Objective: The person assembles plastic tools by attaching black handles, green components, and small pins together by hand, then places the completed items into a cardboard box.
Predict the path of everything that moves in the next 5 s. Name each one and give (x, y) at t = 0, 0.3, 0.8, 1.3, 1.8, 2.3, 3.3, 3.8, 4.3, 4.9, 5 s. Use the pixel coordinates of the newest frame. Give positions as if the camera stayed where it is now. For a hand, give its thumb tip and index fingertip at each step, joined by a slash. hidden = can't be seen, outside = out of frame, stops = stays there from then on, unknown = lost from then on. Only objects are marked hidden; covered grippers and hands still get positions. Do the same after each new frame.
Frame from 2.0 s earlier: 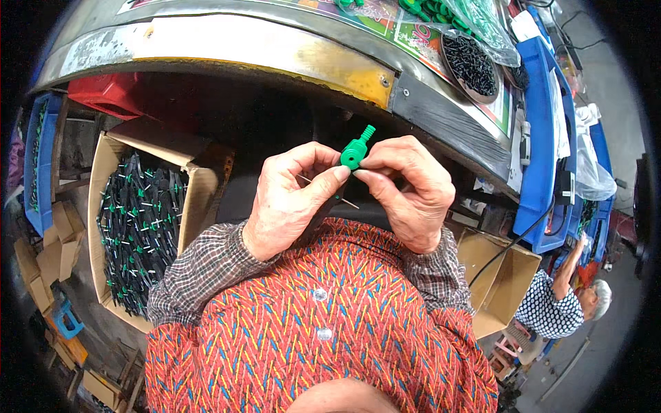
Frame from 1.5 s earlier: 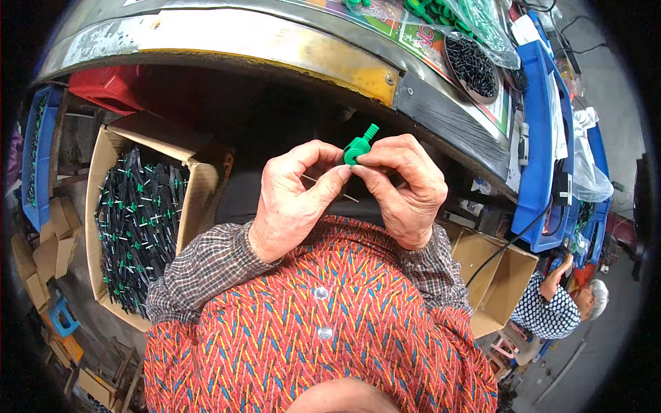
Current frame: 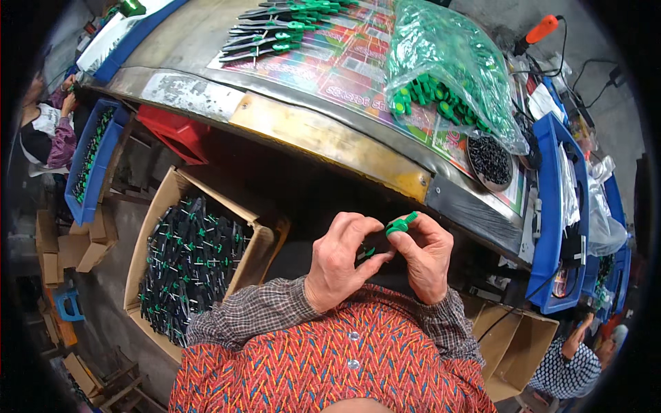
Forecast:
black compass tool with green head: (387, 231) (384, 215) (336, 148) (269, 15) (298, 0) hidden hidden hidden hidden hidden hidden
black compass legs with green adjusting wheel: hidden hidden hidden hidden hidden hidden hidden hidden (165, 211) (256, 215) (300, 218)
left hand: (379, 253)/(378, 226) (373, 236)/(376, 210) (324, 163)/(328, 135) (262, 24)/(267, 9) outside (286, 5)/outside (136, 278)/(134, 273) (156, 227)/(153, 221) (159, 221)/(157, 220) (243, 240)/(237, 229) (279, 241)/(277, 229)
right hand: (390, 235)/(392, 230) (388, 217)/(393, 211) (404, 188)/(410, 168) (416, 183)/(418, 173) (412, 191)/(418, 180) (416, 191)/(420, 183) (446, 159)/(444, 149) (443, 160)/(444, 148) (444, 163)/(443, 153) (327, 236)/(328, 224) (323, 234)/(323, 219)

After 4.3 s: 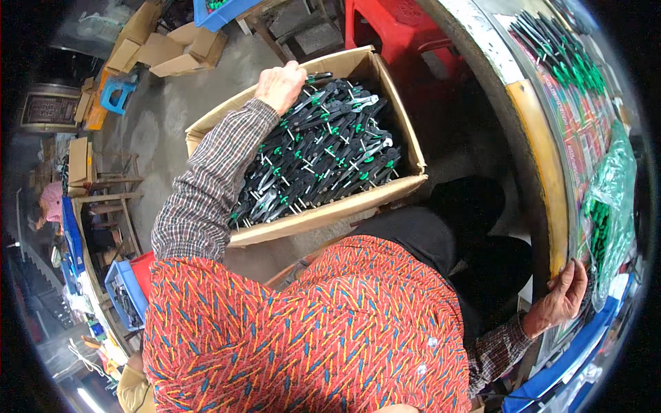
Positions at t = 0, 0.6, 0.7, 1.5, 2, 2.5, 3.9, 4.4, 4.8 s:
black compass legs with green adjusting wheel: (313, 77) (467, 180) (493, 217) (507, 273) (494, 273) (498, 255) (487, 271) (489, 272) (497, 271)
left hand: (297, 80)/(296, 78) (433, 187)/(446, 177) (459, 218)/(478, 210) (510, 271)/(511, 265) (507, 261)/(505, 258) (501, 263)/(503, 251) (494, 263)/(498, 257) (498, 263)/(501, 258) (509, 262)/(507, 262)
right hand: (572, 267)/(575, 260) (497, 250)/(500, 239) (501, 247)/(500, 232) (504, 277)/(495, 273) (495, 280)/(485, 277) (483, 276)/(499, 271) (488, 274)/(482, 272) (480, 279)/(488, 268) (483, 289)/(505, 274)

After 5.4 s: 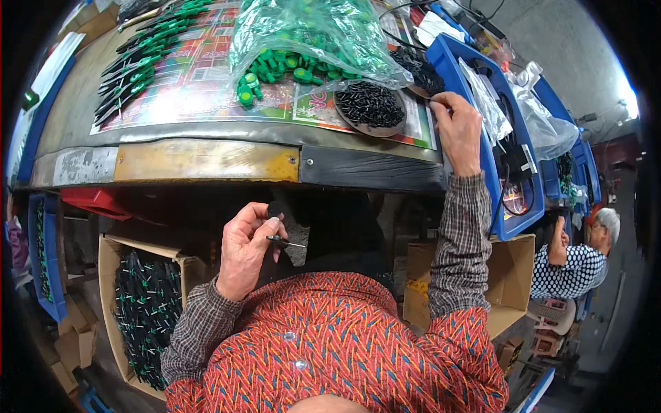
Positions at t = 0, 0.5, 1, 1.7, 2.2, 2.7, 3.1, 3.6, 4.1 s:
black compass legs with green adjusting wheel: (277, 239) (281, 239) (280, 240) (284, 242) (284, 242) (285, 244) stops
left hand: (276, 219)/(280, 217) (280, 220)/(283, 219) (281, 222)/(283, 221) (283, 225)/(286, 224) (283, 225)/(285, 226) (283, 227)/(285, 225) (285, 228)/(286, 228) (286, 229)/(288, 228) (288, 230)/(292, 229)
right hand: (435, 103)/(435, 101) (437, 106)/(437, 105) (442, 112)/(441, 112) (446, 116)/(442, 107) (442, 121)/(437, 114) (444, 118)/(440, 114) (442, 118)/(437, 114) (437, 118)/(436, 113) (436, 114)/(439, 115)

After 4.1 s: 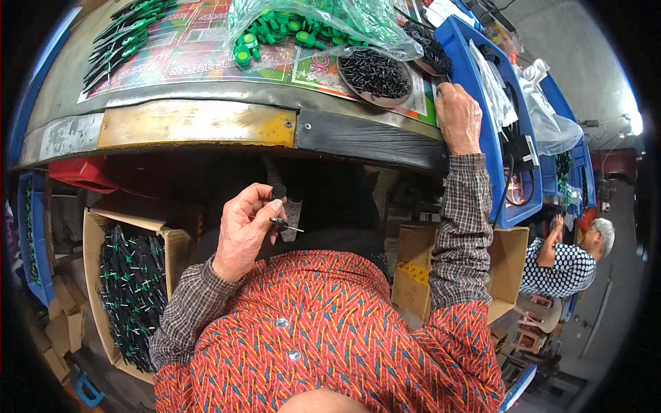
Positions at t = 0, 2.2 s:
left hand: (279, 203)/(283, 202) (285, 230)/(284, 223)
right hand: (442, 94)/(445, 96) (299, 214)/(294, 199)

